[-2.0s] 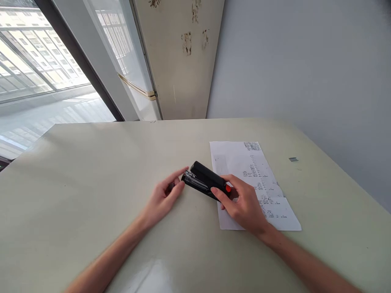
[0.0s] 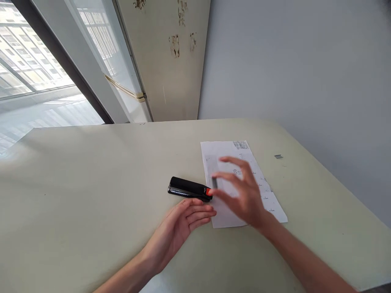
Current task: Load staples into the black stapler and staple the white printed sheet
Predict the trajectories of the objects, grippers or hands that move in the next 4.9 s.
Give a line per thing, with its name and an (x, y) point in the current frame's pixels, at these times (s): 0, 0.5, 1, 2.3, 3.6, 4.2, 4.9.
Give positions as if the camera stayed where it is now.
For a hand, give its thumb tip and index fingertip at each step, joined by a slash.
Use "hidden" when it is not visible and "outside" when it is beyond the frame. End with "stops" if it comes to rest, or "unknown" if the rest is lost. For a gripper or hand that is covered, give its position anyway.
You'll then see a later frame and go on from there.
black stapler with orange button: (190, 189) (190, 189) (184, 184) (130, 140) stops
white printed sheet: (240, 182) (240, 182) (240, 182) (240, 182) (240, 182) (213, 181) (178, 203)
strip of staples: (214, 182) (242, 166) (258, 156) stops
strip of staples: (279, 156) (279, 156) (279, 156) (279, 156) (260, 148) (221, 157) (121, 171)
left hand: (189, 201)/(204, 205) (182, 197)/(174, 181) (178, 187)/(172, 168) (118, 152)/(106, 147) (124, 160)/(122, 159) (136, 164)/(134, 162) (151, 179)/(149, 174)
right hand: (212, 190)/(211, 178) (259, 152)/(262, 153) (233, 162)/(231, 160) (233, 161)/(229, 159) (257, 151)/(258, 146) (228, 165)/(224, 158) (219, 172)/(213, 171)

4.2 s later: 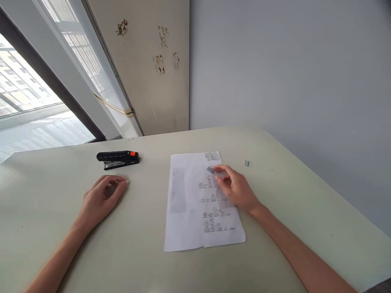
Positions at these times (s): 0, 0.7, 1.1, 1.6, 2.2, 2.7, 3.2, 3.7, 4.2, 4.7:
white printed sheet: (201, 198) (167, 225) (132, 228) (113, 228) stops
strip of staples: (211, 169) (109, 194) stops
left hand: (125, 185)/(123, 183) (141, 200)/(138, 194) (110, 206)/(114, 186) (86, 197)/(93, 185) (92, 198)/(94, 186) (93, 198)/(94, 186) (92, 198)/(94, 186) (93, 198)/(94, 186) (92, 188)/(89, 177) (120, 157)/(112, 152)
right hand: (217, 178)/(213, 170) (208, 187)/(203, 185) (207, 187)/(202, 187) (207, 188)/(203, 188) stops

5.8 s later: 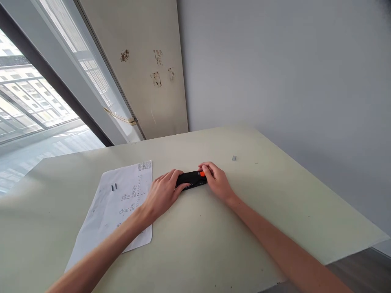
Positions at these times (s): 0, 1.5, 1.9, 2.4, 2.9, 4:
black stapler with orange button: (191, 179) (186, 184) stops
strip of staples: (114, 187) hidden (113, 186) (137, 182) (153, 184) (157, 190)
left hand: (188, 182)/(183, 179) (137, 188)/(133, 183) (117, 187)/(111, 189) (135, 183)/(139, 184) (150, 185)/(156, 185) (151, 191)/(158, 188)
right hand: (204, 165)/(199, 169) (189, 187)/(189, 180) stops

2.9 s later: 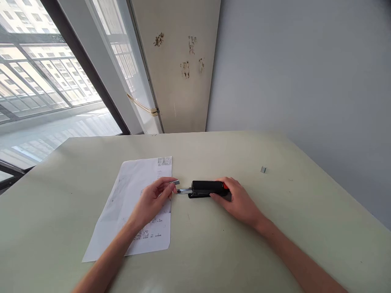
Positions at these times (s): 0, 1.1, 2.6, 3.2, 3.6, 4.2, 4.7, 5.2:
black stapler with orange button: (209, 189) (209, 189) (209, 189) (213, 202) (209, 214) (207, 219) (210, 208) (216, 196)
white printed sheet: (138, 204) (138, 204) (138, 204) (138, 204) (138, 204) (138, 204) (142, 207) (142, 232)
strip of staples: (176, 182) (180, 189) (181, 191) hidden hidden hidden hidden hidden
left hand: (174, 184)/(178, 183) (174, 190)/(181, 188) (178, 193)/(181, 189) (192, 226)/(194, 218) (198, 236)/(196, 219) (198, 233)/(196, 219) (158, 175)/(156, 166) (149, 184)/(142, 179)
right hand: (213, 194)/(213, 185) (213, 193)/(213, 186) (213, 194)/(213, 186) (212, 207)/(214, 195) (207, 222)/(213, 209) (202, 229)/(209, 213) (206, 215)/(212, 203) (214, 200)/(218, 192)

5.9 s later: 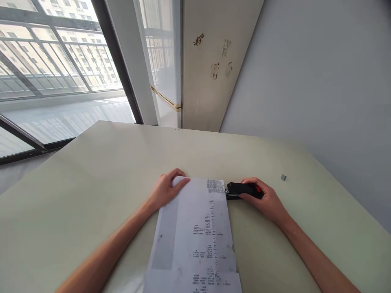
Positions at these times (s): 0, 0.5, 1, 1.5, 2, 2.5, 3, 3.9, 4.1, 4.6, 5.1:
black stapler with orange button: (244, 190) (240, 191) (234, 191) (231, 191) stops
white printed sheet: (194, 234) (210, 238) (215, 240) (215, 240) (215, 237) stops
left hand: (188, 178)/(185, 181) (198, 183)/(196, 187) (201, 184)/(199, 188) stops
right hand: (239, 192)/(242, 187) (239, 171)/(230, 170) (225, 172)/(219, 170) (222, 174)/(218, 172) (221, 173)/(218, 174) stops

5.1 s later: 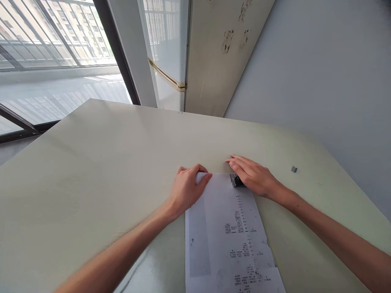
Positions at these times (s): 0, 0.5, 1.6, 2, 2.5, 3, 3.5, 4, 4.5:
black stapler with orange button: (238, 181) (236, 181) (248, 181) (266, 184) (266, 181) (266, 179) (233, 169) (214, 169) (215, 172)
white printed sheet: (227, 230) (226, 229) (199, 213) (207, 218) (286, 239) (318, 245) (298, 234) (268, 215) (271, 183)
left hand: (210, 173)/(206, 179) (210, 173)/(207, 178) (180, 151)/(177, 154) (188, 145)/(181, 150) (241, 152)/(226, 158) (260, 185)/(264, 177) (225, 169)/(225, 163) (205, 170)/(205, 162) (207, 174)/(207, 166)
right hand: (233, 162)/(226, 165) (230, 164)/(225, 159) (259, 178)/(246, 171) (269, 197)/(258, 183) (319, 209)/(302, 210) (356, 231)/(354, 239) (319, 203)/(313, 214) (258, 201)/(258, 179) (265, 172)/(266, 160)

